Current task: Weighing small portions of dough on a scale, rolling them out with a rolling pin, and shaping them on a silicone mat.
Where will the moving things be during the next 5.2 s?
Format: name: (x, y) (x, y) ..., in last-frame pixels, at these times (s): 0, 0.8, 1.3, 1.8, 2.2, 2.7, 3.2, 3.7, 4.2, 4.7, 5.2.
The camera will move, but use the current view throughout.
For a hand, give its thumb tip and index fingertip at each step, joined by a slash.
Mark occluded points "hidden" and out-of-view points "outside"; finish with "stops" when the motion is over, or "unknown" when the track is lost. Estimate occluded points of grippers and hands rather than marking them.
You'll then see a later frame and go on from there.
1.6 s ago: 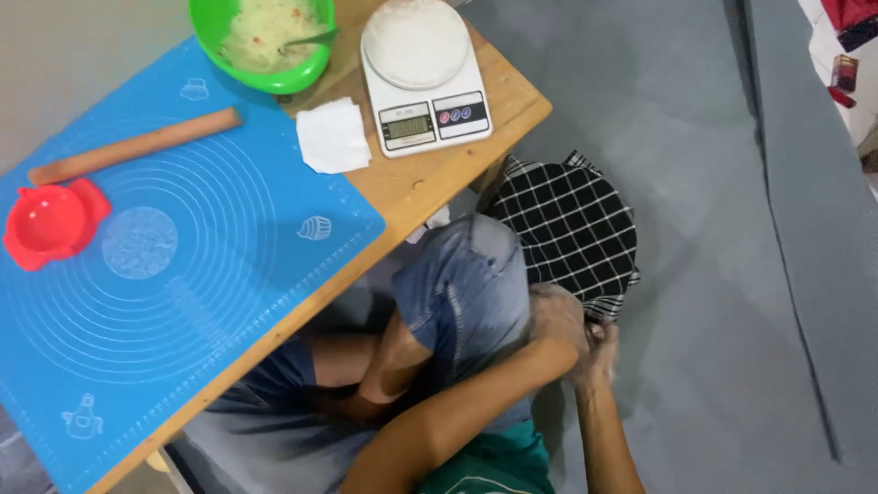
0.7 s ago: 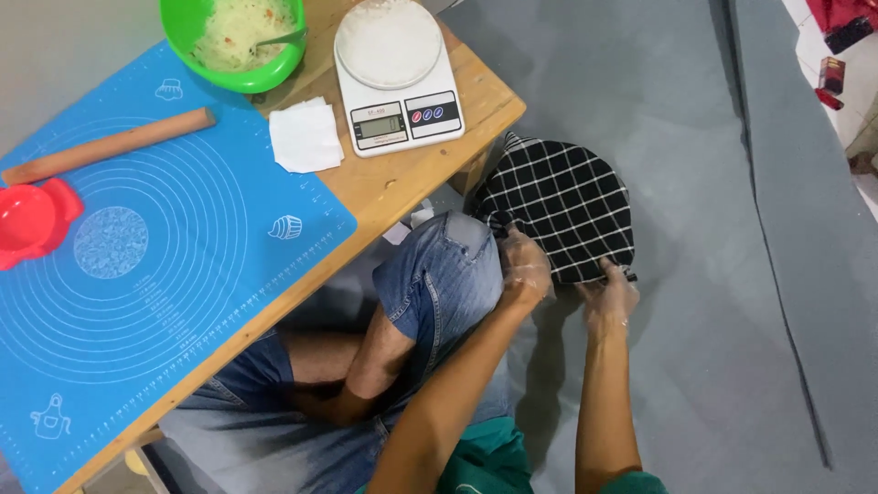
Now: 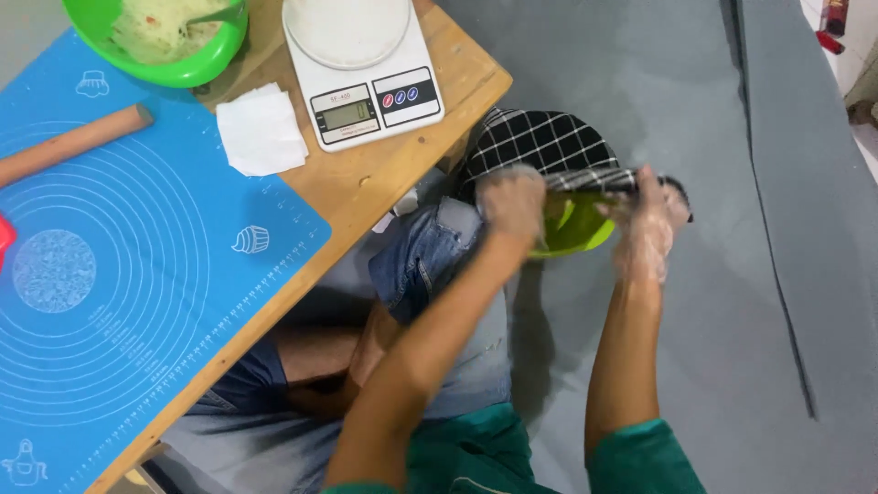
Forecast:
black checked cloth: (556, 155) (551, 136) (532, 169) stops
large dough lump: hidden (550, 188) (557, 196) (565, 205) (567, 210) (569, 216) (570, 221) (564, 217) (540, 227) stops
small dough portion: hidden hidden hidden hidden hidden hidden (568, 231) (607, 241) (532, 223) (547, 232) (557, 191)
left hand: (520, 197)/(521, 188) (483, 147)/(487, 152) (548, 171)/(548, 184) (556, 233)/(549, 220) (560, 209)/(544, 214) (561, 246)/(564, 228) (559, 243)/(557, 234) (566, 231)/(567, 223) (489, 171)/(501, 155) (381, 331)/(383, 305) (334, 382)/(341, 358)
right hand: (652, 166)/(660, 186) (547, 197)/(548, 184) (541, 203)/(549, 197) (550, 215)/(556, 219) (548, 213)/(551, 201) (555, 229)/(555, 222) (559, 237)/(555, 232) (587, 241)/(589, 236) (513, 246)/(519, 239) (530, 252)/(529, 229) (513, 198)/(515, 173)

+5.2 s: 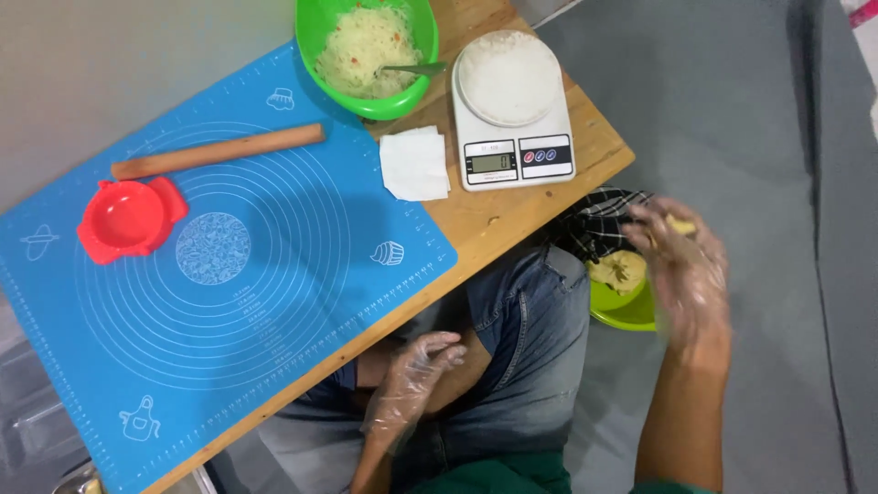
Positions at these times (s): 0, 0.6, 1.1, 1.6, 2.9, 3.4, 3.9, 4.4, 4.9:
large dough lump: (617, 270) (617, 270) (617, 270) (617, 270) (603, 228) (607, 265) (606, 268) (605, 271) (592, 273)
small dough portion: (675, 226) (589, 137) (510, 55) (508, 77) stops
tiny dough scrap: hidden hidden hidden hidden hidden hidden hidden (679, 235) (521, 85)
left hand: (454, 358)/(455, 340) (369, 371)/(367, 357) (354, 371)/(356, 357) (357, 373)/(361, 364) (510, 295)/(506, 283) (628, 278)/(628, 273) (609, 253)/(608, 280) (591, 281)/(583, 273) (617, 265)/(615, 266)
right hand: (658, 222)/(659, 203) (563, 78)/(548, 73) (487, 74)/(492, 39) (537, 41)/(552, 20) (607, 230)/(612, 224) (625, 271)/(629, 267) (631, 273)/(638, 274) (671, 237)/(702, 228) (531, 94)/(528, 82)

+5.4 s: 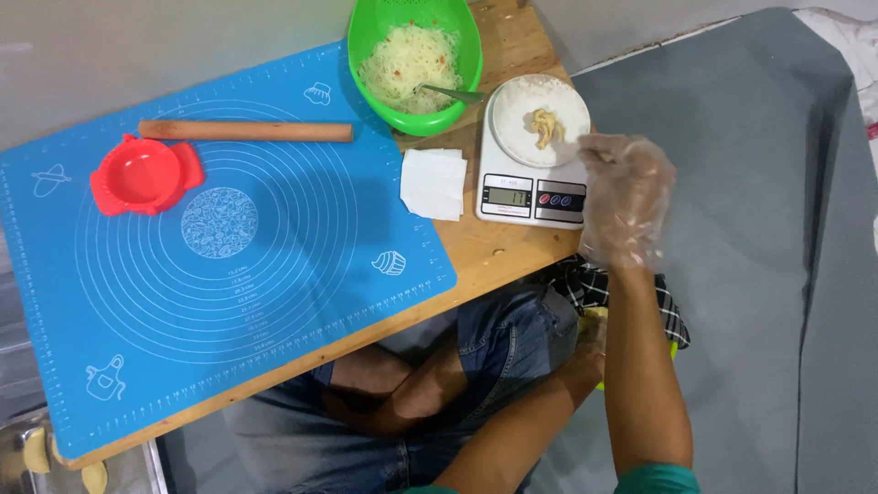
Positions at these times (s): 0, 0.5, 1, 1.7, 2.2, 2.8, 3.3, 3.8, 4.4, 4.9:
black checked cloth: (590, 285) (590, 285) (590, 285) (662, 270) (652, 261) (680, 278) (636, 309) (631, 308) (701, 305) (710, 315)
large dough lump: (595, 318) (613, 315) (612, 311) (629, 319) (629, 319) (629, 319) hidden hidden hidden hidden
left hand: (613, 328)/(606, 319) (618, 341)/(610, 335) (630, 318)/(613, 321) (588, 257)/(574, 255) (570, 232)/(561, 233) (606, 293)/(603, 295) (570, 403)/(555, 397) (583, 447)/(582, 445) (595, 353)/(573, 331) (602, 278)/(593, 268)
right hand: (581, 152)/(580, 141) (662, 315)/(669, 314) (615, 330)/(618, 326) (671, 309)/(658, 280) (650, 278)/(654, 247) (698, 330)/(698, 315) (597, 435)/(603, 437) (627, 365)/(616, 359) (694, 373)/(699, 378) (702, 389)/(705, 395)

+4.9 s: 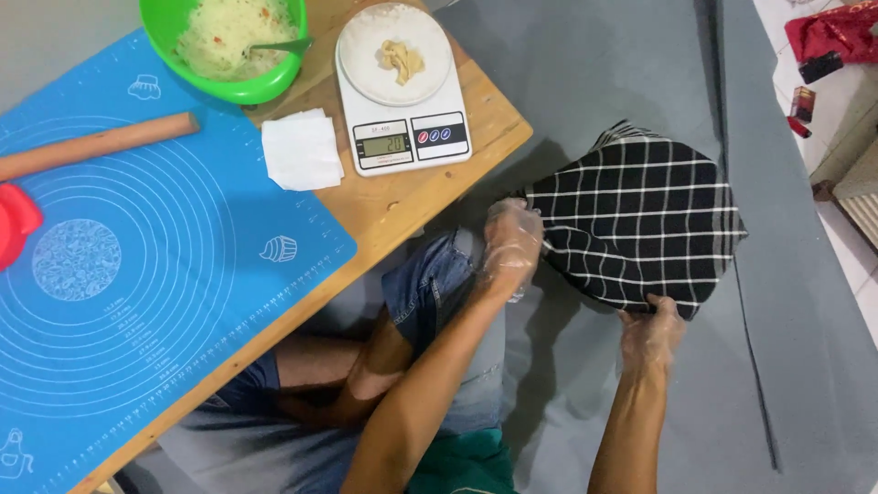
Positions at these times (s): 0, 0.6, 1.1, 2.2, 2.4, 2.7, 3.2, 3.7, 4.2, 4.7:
black checked cloth: (639, 220) (575, 226) (480, 213) stops
small dough portion: (401, 60) (401, 60) (401, 60) (111, 169) (37, 169) outside outside (4, 213) outside outside
left hand: (532, 214)/(522, 206) (457, 362)/(461, 343) (131, 491)/(139, 454) outside outside outside outside outside outside outside
right hand: (653, 290)/(658, 295) (598, 281)/(597, 274) (526, 185)/(528, 168) outside outside outside outside outside outside outside

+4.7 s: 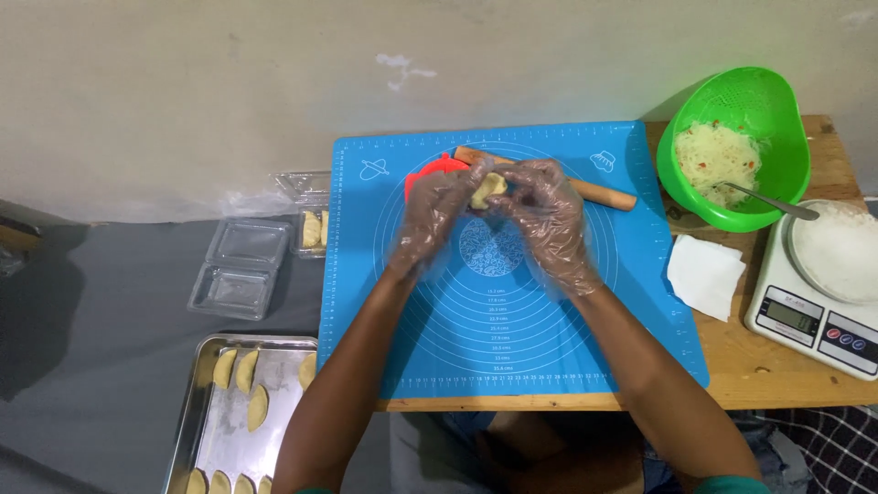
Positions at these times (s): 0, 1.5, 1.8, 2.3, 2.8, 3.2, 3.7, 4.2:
left hand: (498, 176)/(492, 184) (487, 170)/(480, 182) (488, 184)/(491, 176) (492, 181)/(493, 184) (502, 193)/(489, 169) (475, 173)/(480, 171) (489, 172)/(490, 181) (493, 177)/(484, 175)
right hand: (485, 188)/(504, 172) (481, 203)/(499, 183) (501, 185)/(509, 184) (504, 188)/(516, 183) (494, 194)/(506, 167) (506, 190)/(512, 178) (492, 196)/(503, 186) (471, 203)/(493, 179)

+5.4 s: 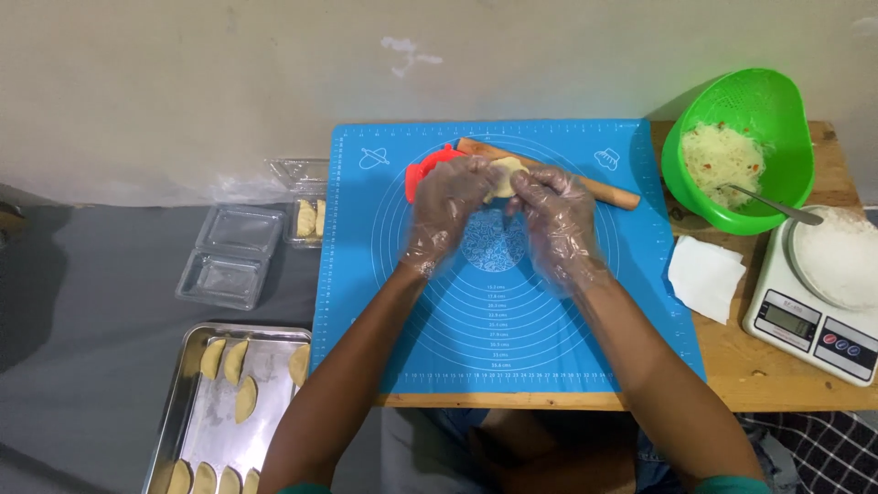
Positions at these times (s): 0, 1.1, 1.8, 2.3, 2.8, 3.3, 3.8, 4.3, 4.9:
small dough portion: (505, 176) (480, 172) (494, 175) (513, 167) (494, 174) (504, 172) (495, 178) (497, 166) (495, 167)
left hand: (503, 167)/(492, 181) (509, 182)/(496, 161) (502, 178)/(485, 173) (520, 184)/(506, 199) (492, 161)/(488, 159) (491, 144)/(485, 170) (499, 170)/(494, 168) (513, 177)/(495, 186) (485, 154)/(486, 171)
right hand: (517, 174)/(521, 174) (494, 185)/(503, 163) (495, 187)/(511, 165) (510, 174)/(529, 174) (482, 189)/(513, 151) (492, 183)/(516, 163) (489, 195)/(508, 176) (508, 174)/(514, 173) (511, 166)/(525, 150)

